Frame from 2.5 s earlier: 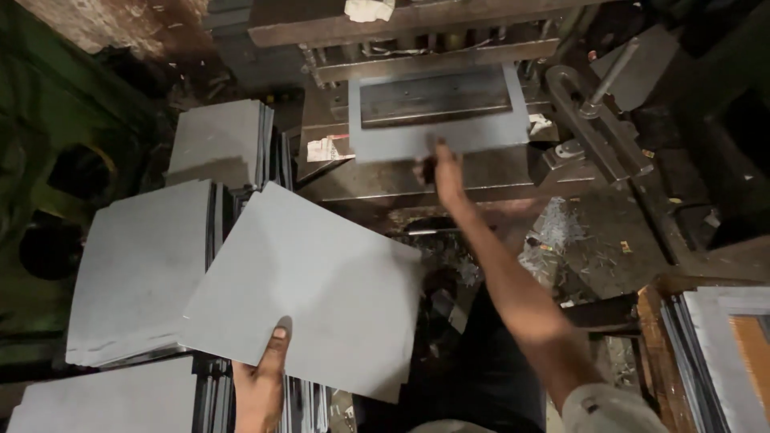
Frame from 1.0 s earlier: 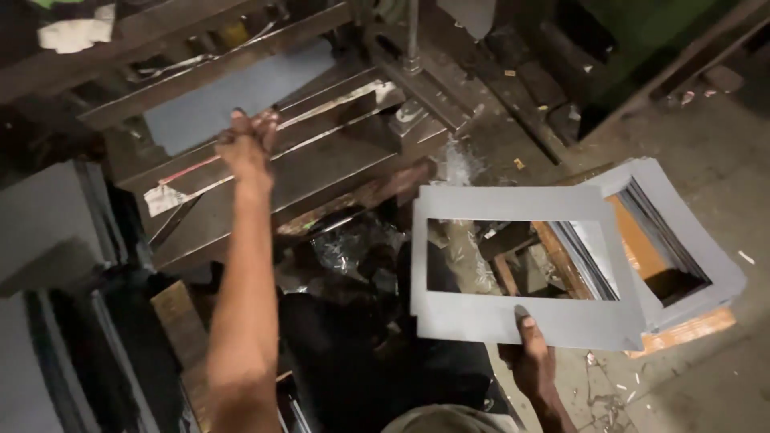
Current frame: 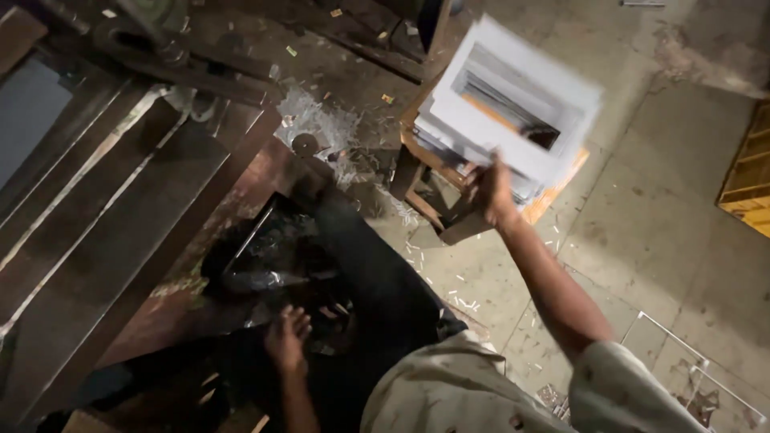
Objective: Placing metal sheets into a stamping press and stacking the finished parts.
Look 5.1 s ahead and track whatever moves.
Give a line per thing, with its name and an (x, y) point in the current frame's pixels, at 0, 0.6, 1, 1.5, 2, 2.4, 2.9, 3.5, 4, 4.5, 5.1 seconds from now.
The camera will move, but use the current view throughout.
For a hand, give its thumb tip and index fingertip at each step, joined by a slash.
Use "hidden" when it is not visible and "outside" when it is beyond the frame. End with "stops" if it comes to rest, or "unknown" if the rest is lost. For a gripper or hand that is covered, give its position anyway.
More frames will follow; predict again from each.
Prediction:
grey metal sheet with window cutout: (515, 101) (474, 142) stops
grey metal sheet: (24, 114) (24, 114) (24, 114) (24, 114) (24, 114) (37, 145) (62, 178) (71, 184) (284, 204) (377, 219) (368, 247)
grey metal sheet: outside outside outside outside outside (185, 410) (206, 407) (189, 411) (105, 408) (33, 183) (0, 156)
left hand: (286, 313)/(289, 308) (302, 311)/(299, 308) (211, 355)/(197, 347) outside outside outside outside outside outside (31, 230)/(26, 240) outside/(19, 201)
right hand: (492, 151)/(471, 171) (454, 157)/(479, 114) (354, 240)/(350, 222) (314, 313)/(310, 296) (249, 274)/(252, 273) (42, 136)/(79, 190) (97, 194)/(115, 224) (118, 191)/(133, 226) (339, 265)/(335, 244) (417, 256)/(409, 256) (407, 275)/(413, 272)

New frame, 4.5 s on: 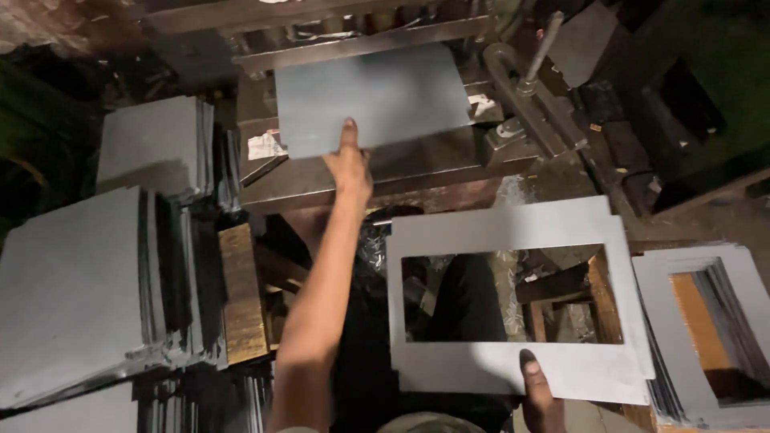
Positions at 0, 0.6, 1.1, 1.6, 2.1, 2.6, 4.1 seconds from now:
grey metal sheet: (515, 301) (479, 309) (527, 315) outside (689, 319) stops
grey metal sheet: (371, 99) (370, 74) (373, 68) (373, 68) (373, 68) (373, 68) (358, 83)
left hand: (352, 122)/(335, 122) (352, 87)/(352, 101) (397, 146)/(401, 148) (397, 290)/(393, 289) (400, 300)/(398, 295) (406, 301)/(403, 296) (401, 291)/(402, 287)
right hand: (534, 360)/(521, 353) (499, 364)/(500, 368) (544, 369)/(524, 366) outside/(716, 346) (628, 318)/(700, 308) (536, 271)/(554, 264) (380, 84)/(368, 109)

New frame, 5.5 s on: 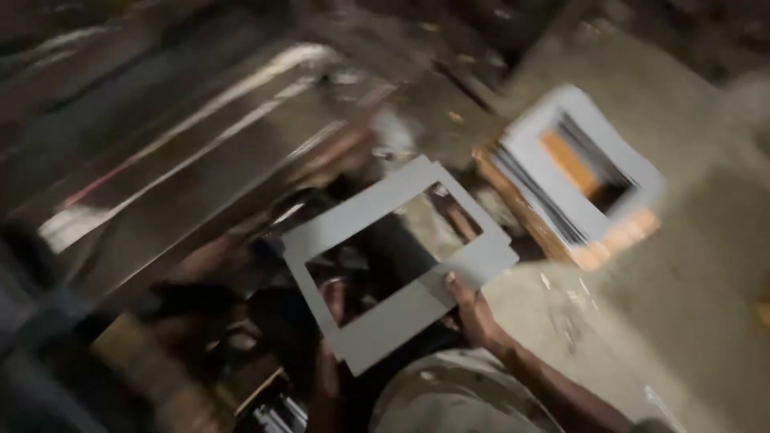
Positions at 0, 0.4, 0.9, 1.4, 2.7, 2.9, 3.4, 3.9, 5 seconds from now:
grey metal sheet: (397, 262) (738, 136) (565, 158) stops
left hand: (340, 286)/(340, 282) (337, 284)/(336, 280) (337, 287)/(337, 285) (334, 285)/(329, 281) (342, 288)/(342, 284) (337, 293)/(337, 291) (345, 270)/(343, 267) (400, 224)/(398, 220) (463, 81)/(459, 78)
right hand: (455, 277)/(441, 286) (743, 195)/(684, 191) (502, 252)/(500, 250) (521, 191)/(560, 159) (527, 187)/(559, 164) (520, 186)/(557, 167) (452, 83)/(459, 75) (285, 19)/(299, 29) outside/(331, 10)

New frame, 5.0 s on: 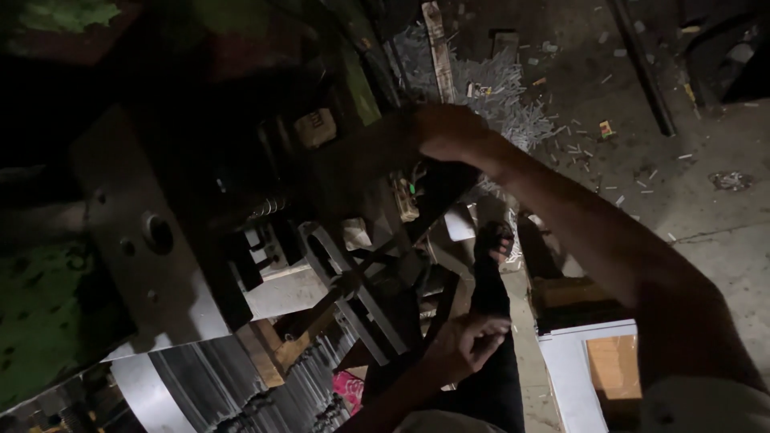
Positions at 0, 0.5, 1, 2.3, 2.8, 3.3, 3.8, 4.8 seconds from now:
dark brown flat board: (367, 150) (374, 136) (450, 128) (442, 112) (394, 190) stops
bunch of grey rectangular metal offcuts: hidden (340, 175) (340, 175) (393, 190) (397, 221) (393, 217) (406, 220) (422, 244)
left hand: (502, 342)/(506, 325) (477, 291)/(477, 271) (436, 210)/(419, 194) (428, 232)/(382, 203) (422, 251)/(432, 223) (395, 230)/(423, 208) (425, 237)/(466, 219) (457, 263)/(474, 246)
right hand: (407, 140)/(409, 135) (451, 105)/(485, 131) (503, 83)/(531, 96) (539, 70)/(529, 41) (483, 157)/(464, 157) (425, 181)/(434, 180) (460, 190)/(476, 182) (423, 229)/(430, 177)

